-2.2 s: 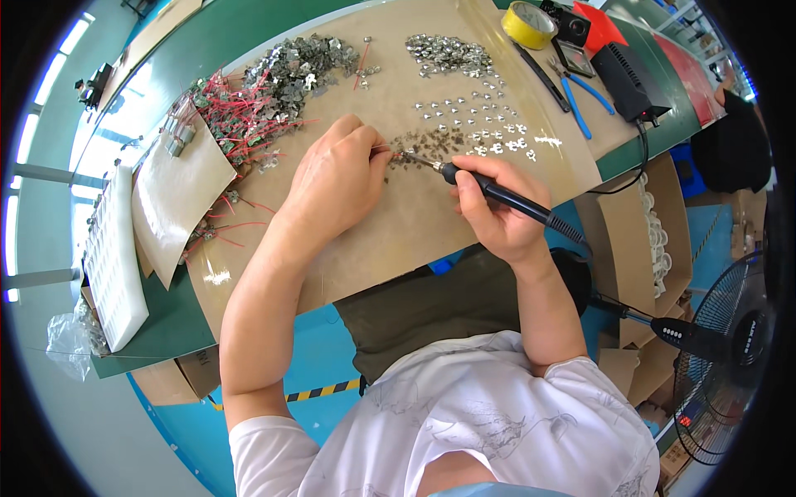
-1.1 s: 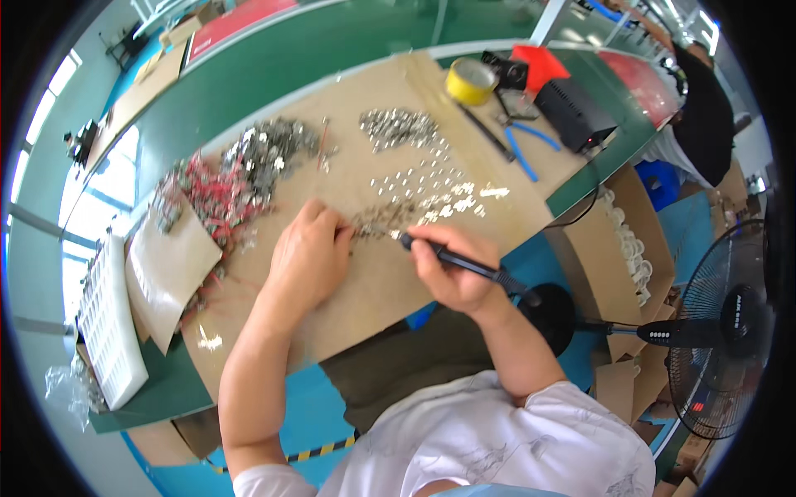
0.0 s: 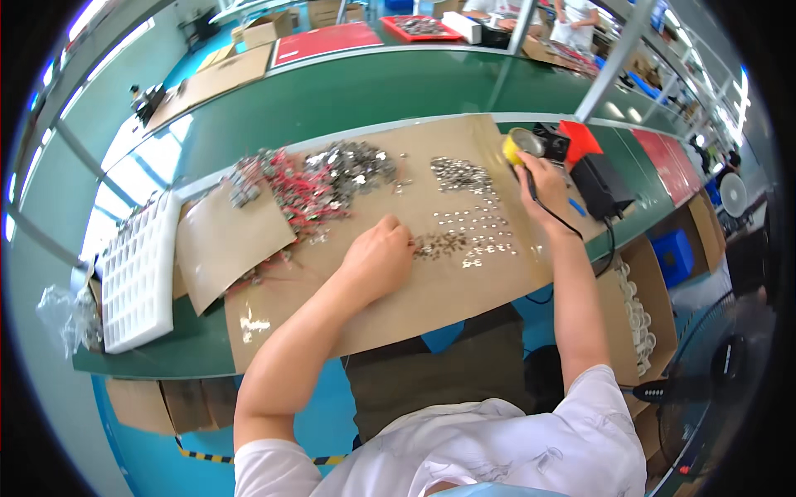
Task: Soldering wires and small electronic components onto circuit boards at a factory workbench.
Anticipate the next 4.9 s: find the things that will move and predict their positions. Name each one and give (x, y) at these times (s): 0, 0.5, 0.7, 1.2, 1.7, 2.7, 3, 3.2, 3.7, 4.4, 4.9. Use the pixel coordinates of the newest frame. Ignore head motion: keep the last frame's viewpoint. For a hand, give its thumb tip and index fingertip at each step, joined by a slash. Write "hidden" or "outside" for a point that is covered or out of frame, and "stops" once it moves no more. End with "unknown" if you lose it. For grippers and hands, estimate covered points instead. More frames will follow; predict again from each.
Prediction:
black soldering iron: (530, 181) (417, 158) (390, 168) (372, 157) (371, 159) (379, 175) (394, 168) (408, 162) (422, 200) (418, 206) (425, 187)
small motor and circuit board with wires: (412, 244) (409, 245) hidden hidden hidden (406, 249) (414, 245) (415, 245) (408, 248) (363, 248) (189, 221)
left hand: (409, 246)/(402, 246) (407, 251)/(401, 248) (403, 252)/(399, 249) (392, 247)/(388, 246) (391, 247)/(385, 245) (405, 253)/(397, 248) (409, 249)/(403, 246) (408, 252)/(402, 248) (408, 252)/(399, 250) (361, 272)/(347, 274) (189, 214)/(187, 222)
right hand: (520, 167)/(520, 152) (407, 161)/(398, 148) (375, 184)/(373, 157) (368, 168)/(366, 164) (370, 178)/(364, 161) (382, 182)/(365, 172) (392, 176)/(372, 163) (397, 174)/(384, 153) (414, 203)/(397, 188) (412, 212)/(393, 198) (416, 195)/(401, 179)

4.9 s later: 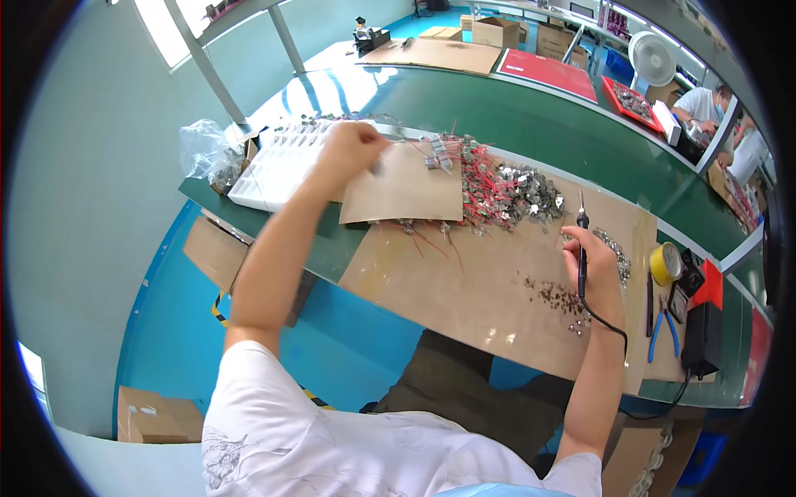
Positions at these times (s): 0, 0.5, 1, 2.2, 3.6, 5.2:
black soldering iron: (582, 248) (573, 257) (548, 262) (542, 230) (549, 272) (578, 332)
left hand: (388, 147)/(380, 151) (314, 122)/(306, 132) (411, 164)/(406, 153) (392, 121)/(398, 117) (525, 211)/(518, 216) (524, 267)/(519, 261)
right hand: (571, 250)/(569, 229) (559, 260)/(557, 237) (540, 266)/(536, 244) (537, 258)/(531, 236) (555, 282)/(542, 263) (569, 315)/(570, 306)

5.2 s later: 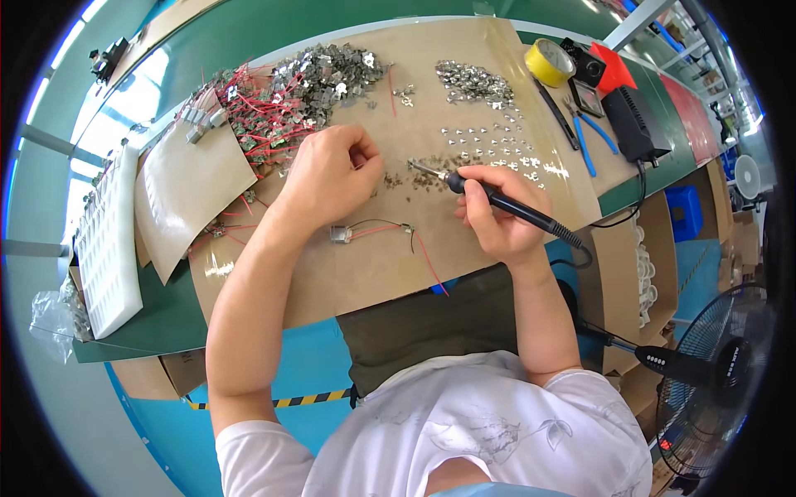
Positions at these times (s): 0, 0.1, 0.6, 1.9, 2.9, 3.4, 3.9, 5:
black soldering iron: (495, 198) (493, 198) (497, 210) (499, 193) (433, 201) (432, 193) (459, 200) (408, 164)
small motor and circuit board with wires: (379, 230) (379, 230) (379, 230) (379, 230) (392, 213) (391, 198) (397, 189) (372, 189)
left hand: (375, 161)/(364, 158) (376, 163)/(367, 159) (369, 166)/(361, 164) (370, 155)/(363, 152) (371, 212)/(381, 196) (374, 211)/(378, 199) (380, 180)/(380, 180) (368, 166)/(364, 161)
right hand: (471, 185)/(464, 173) (469, 183)/(463, 171) (459, 186)/(460, 177) (478, 180)/(471, 160) (409, 216)/(417, 181) (410, 212)/(411, 178) (431, 198)/(442, 168) (413, 165)/(395, 133)

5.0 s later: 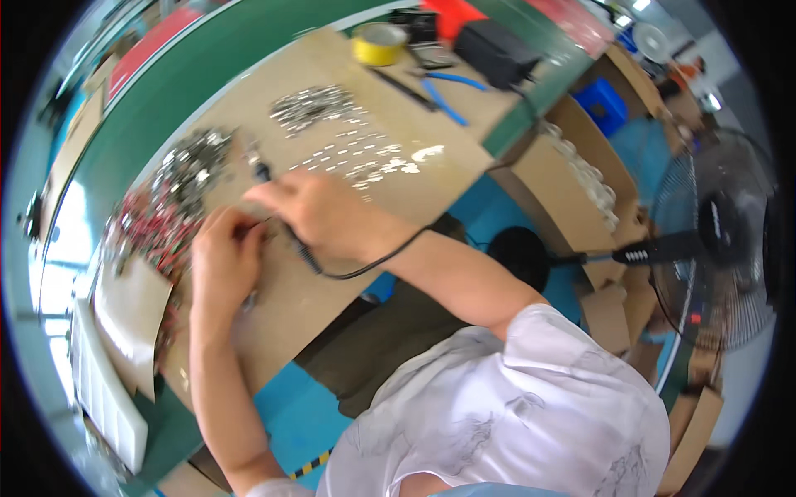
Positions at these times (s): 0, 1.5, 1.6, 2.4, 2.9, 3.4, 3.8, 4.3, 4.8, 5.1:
black soldering iron: (281, 211) (358, 213) (359, 212) (355, 212) (355, 212) (355, 212) (354, 213) (360, 210) (384, 174) (358, 178)
small motor and circuit board with wires: (262, 248) (283, 232) stops
right hand: (286, 210)/(257, 191) (332, 213)/(320, 200) stops

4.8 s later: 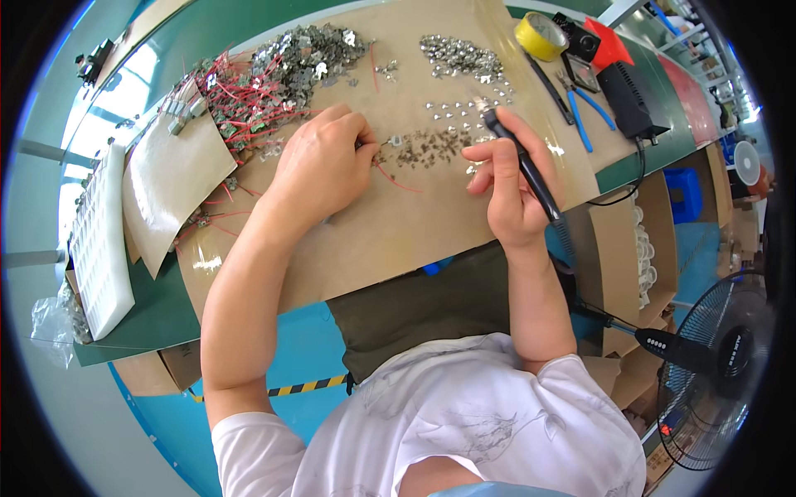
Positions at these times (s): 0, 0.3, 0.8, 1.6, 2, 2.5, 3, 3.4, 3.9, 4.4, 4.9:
black soldering iron: (520, 157) (488, 147) (451, 159) (440, 151) (456, 158) (455, 159) (468, 163) (519, 187) (502, 190) stops
small motor and circuit board with wires: (376, 164) (377, 164) (373, 161) (359, 163) (374, 163) (368, 164) (334, 150) (376, 144) (387, 149) stops
left hand: (368, 146)/(363, 144) (369, 149)/(364, 147) (364, 147)/(360, 145) (353, 149)/(348, 146) (367, 147)/(362, 146) (360, 142)/(353, 137) (336, 114)/(323, 105) (380, 142)/(378, 138) (392, 149)/(388, 148) stops
right hand: (492, 145)/(485, 119) (469, 130)/(466, 101) (445, 155)/(427, 122) (436, 159)/(417, 120) (439, 149)/(429, 118) (439, 149)/(428, 121) (449, 146)/(448, 118) (495, 175)/(489, 152) (479, 174)/(476, 158) stops

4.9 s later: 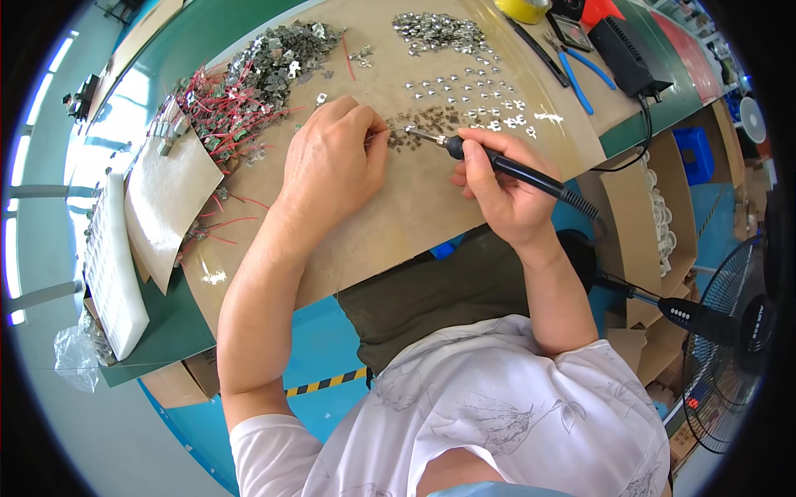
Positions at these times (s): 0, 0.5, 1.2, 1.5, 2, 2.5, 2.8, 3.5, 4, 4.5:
black soldering iron: (498, 163) (496, 165) (495, 167) (444, 156) (428, 149) (445, 145) (440, 144) (489, 154) (493, 166) (493, 166)
small motor and circuit board with wires: (373, 135) (374, 136) (357, 127) (350, 124) (355, 121) (363, 122) (366, 126) (380, 125) stops
left hand: (376, 136)/(373, 135) (380, 137)/(377, 135) (349, 120)/(344, 116) (346, 129)/(341, 125) (350, 128)/(344, 123) (361, 126)/(355, 121) (364, 130)/(360, 126) (377, 131)/(370, 128) stops
right hand: (468, 148)/(463, 133) (467, 150)/(462, 135) (458, 150)/(461, 118) (438, 156)/(425, 119) (429, 146)/(408, 112) (435, 136)/(413, 107) (426, 131)/(409, 111) (460, 151)/(461, 115) (466, 154)/(461, 136) (461, 156)/(461, 138)

